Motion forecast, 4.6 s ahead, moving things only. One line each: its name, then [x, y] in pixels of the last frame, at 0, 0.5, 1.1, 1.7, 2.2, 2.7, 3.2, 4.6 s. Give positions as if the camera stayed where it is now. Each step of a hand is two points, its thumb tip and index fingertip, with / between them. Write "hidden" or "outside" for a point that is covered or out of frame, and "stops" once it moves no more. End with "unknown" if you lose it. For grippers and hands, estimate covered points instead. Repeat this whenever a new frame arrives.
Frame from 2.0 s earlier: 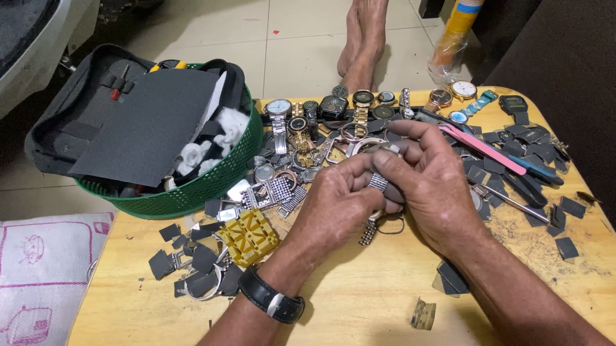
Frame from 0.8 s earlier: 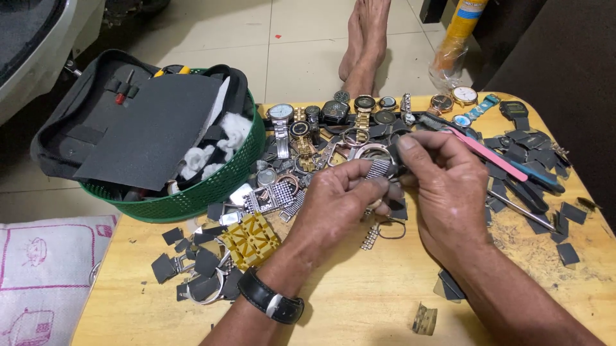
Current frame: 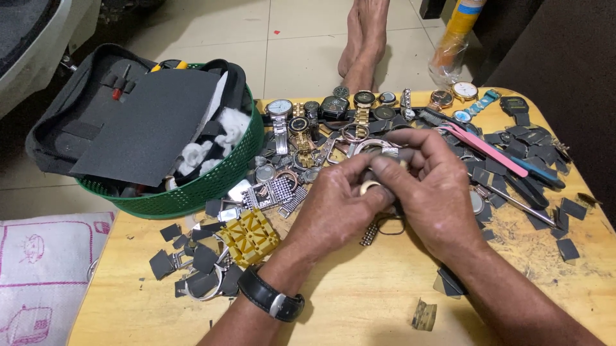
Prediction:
silver metal link watch band: [375, 179] [383, 177] [393, 180] [380, 184] [386, 173] [372, 175] [372, 169] [376, 174]
small folded sandpaper piece: [373, 165] [381, 157] [393, 151] [384, 175] [394, 152] [370, 166] [385, 150] [381, 175]
left hand: [390, 194]/[396, 166] [391, 195]/[378, 143] [392, 202]/[382, 150] [383, 200]/[392, 168] [395, 193]/[392, 201] [388, 184]/[391, 176] [383, 179]/[390, 153] [378, 191]/[378, 150]
right hand: [381, 169]/[389, 137] [389, 161]/[390, 138] [397, 155]/[396, 135] [392, 164]/[396, 134] [396, 153]/[401, 148] [379, 167]/[379, 174] [380, 159]/[396, 144] [384, 168]/[388, 138]

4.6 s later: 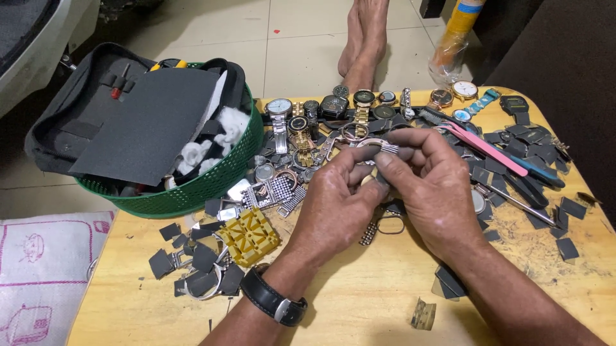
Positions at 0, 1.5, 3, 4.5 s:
silver metal link watch band: [376, 173] [396, 180] [391, 177] [381, 186]
small folded sandpaper piece: [381, 174] [399, 155] [398, 166] [392, 176]
left hand: [378, 190]/[379, 150] [392, 201]/[400, 179] [395, 191]/[397, 187] [393, 196]/[391, 200]
right hand: [385, 167]/[388, 137] [406, 147]/[417, 132] [403, 155]/[411, 128] [395, 164]/[401, 136]

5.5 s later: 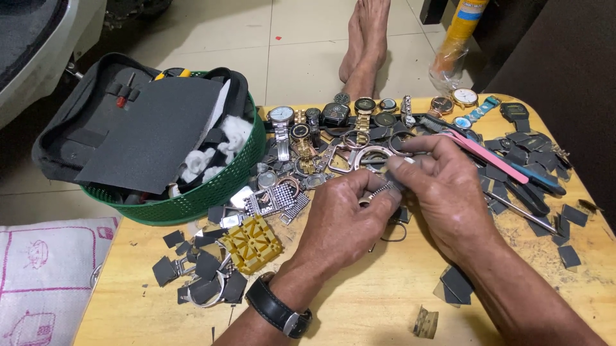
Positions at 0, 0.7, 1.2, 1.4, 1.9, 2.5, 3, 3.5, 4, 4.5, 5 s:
silver metal link watch band: [382, 189] [388, 180] [377, 171] [383, 171] [369, 165] [372, 171] [381, 183] [378, 184] [381, 179] [379, 171] [371, 179]
small folded sandpaper piece: [394, 176] [397, 167] [387, 178] [398, 167] [378, 175] [378, 170] [385, 167] [384, 166] [387, 163] [397, 165] [381, 173]
left hand: [391, 200]/[393, 202] [387, 193]/[389, 199] [379, 185]/[384, 195] [376, 181]/[383, 191] [363, 177]/[381, 170] [371, 184]/[386, 181] [376, 194]/[387, 183] [385, 196]/[385, 184] [383, 190]/[386, 187] [378, 182]/[382, 188] [366, 184]/[384, 172]
right hand: [397, 167]/[402, 143] [401, 162]/[402, 147] [392, 169]/[397, 144] [402, 157]/[405, 144] [387, 173]/[376, 153] [386, 167]/[385, 158] [393, 167]/[402, 142] [393, 170]/[401, 137] [396, 165]/[393, 150] [409, 155]/[406, 142] [387, 168]/[386, 157]

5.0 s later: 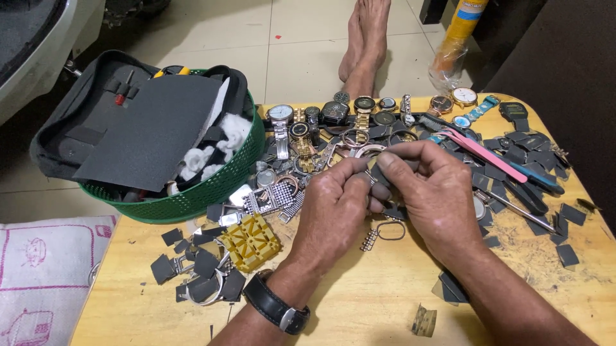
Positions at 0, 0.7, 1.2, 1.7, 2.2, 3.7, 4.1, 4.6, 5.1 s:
silver metal link watch band: [370, 177] [367, 162] [370, 168] [382, 185] [381, 189] [389, 176] [379, 177] [375, 177] [385, 181]
small folded sandpaper piece: [379, 171] [378, 169] [382, 169] [395, 159] [390, 168] [390, 155] [389, 169] [382, 174] [385, 166]
left hand: [364, 182]/[383, 169] [365, 168]/[374, 177] [370, 177]/[381, 166] [389, 194]/[386, 171] [388, 198]/[392, 194] [388, 191]/[391, 199] [379, 186]/[387, 194] [372, 183]/[380, 191] [384, 190]/[388, 200]
right hand: [385, 166]/[384, 155] [386, 169]/[381, 151] [390, 166]/[382, 155] [402, 159]/[406, 137] [397, 164]/[404, 138] [400, 158]/[403, 141] [395, 163]/[398, 144] [385, 171]/[392, 140] [391, 159]/[400, 147]

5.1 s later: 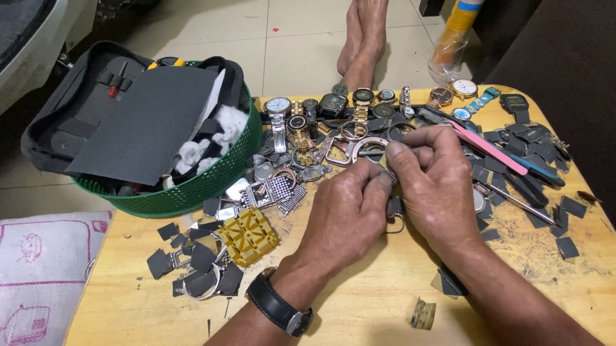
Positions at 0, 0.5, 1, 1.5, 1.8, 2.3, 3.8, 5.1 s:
silver metal link watch band: [388, 175] [380, 171] [384, 175] [377, 163] [376, 163] [392, 175] [383, 168] [369, 167]
small folded sandpaper piece: [388, 160] [398, 150] [388, 165] [386, 168] [386, 169] [394, 158] [387, 158] [376, 159]
left hand: [387, 183]/[391, 194] [384, 181]/[386, 191] [382, 181]/[386, 190] [378, 177]/[382, 185] [377, 177]/[381, 182] [385, 185]/[390, 190] [376, 164]/[385, 177] [370, 172]/[389, 155]
right hand: [394, 153]/[404, 140] [389, 162]/[404, 131] [393, 161]/[395, 145] [389, 166]/[396, 135] [389, 168]/[398, 136] [399, 154]/[403, 139] [394, 155]/[398, 134] [386, 160]/[391, 141]

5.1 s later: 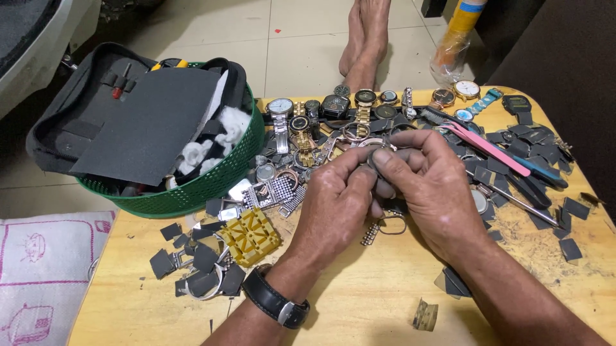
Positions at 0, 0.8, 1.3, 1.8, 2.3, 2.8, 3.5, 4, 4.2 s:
silver metal link watch band: [369, 167] [378, 174] [395, 173] [375, 169] [375, 164] [370, 163] [382, 169] [383, 172] [377, 171]
small folded sandpaper piece: [375, 160] [385, 165] [394, 152] [383, 157] [391, 152] [379, 151] [391, 153] [386, 159] [384, 164]
left hand: [369, 173]/[389, 156] [378, 182]/[387, 172] [394, 187]/[395, 188] [377, 177]/[383, 182] [371, 171]/[381, 180] [371, 167]/[385, 168] [386, 182]/[395, 181] [379, 172]/[389, 179] [382, 176]/[388, 186]
right hand: [385, 161]/[390, 141] [395, 160]/[411, 125] [405, 150]/[414, 131] [388, 166]/[397, 129] [391, 160]/[394, 137] [384, 159]/[382, 142] [393, 160]/[405, 123] [395, 158]/[396, 128] [396, 158]/[399, 130]

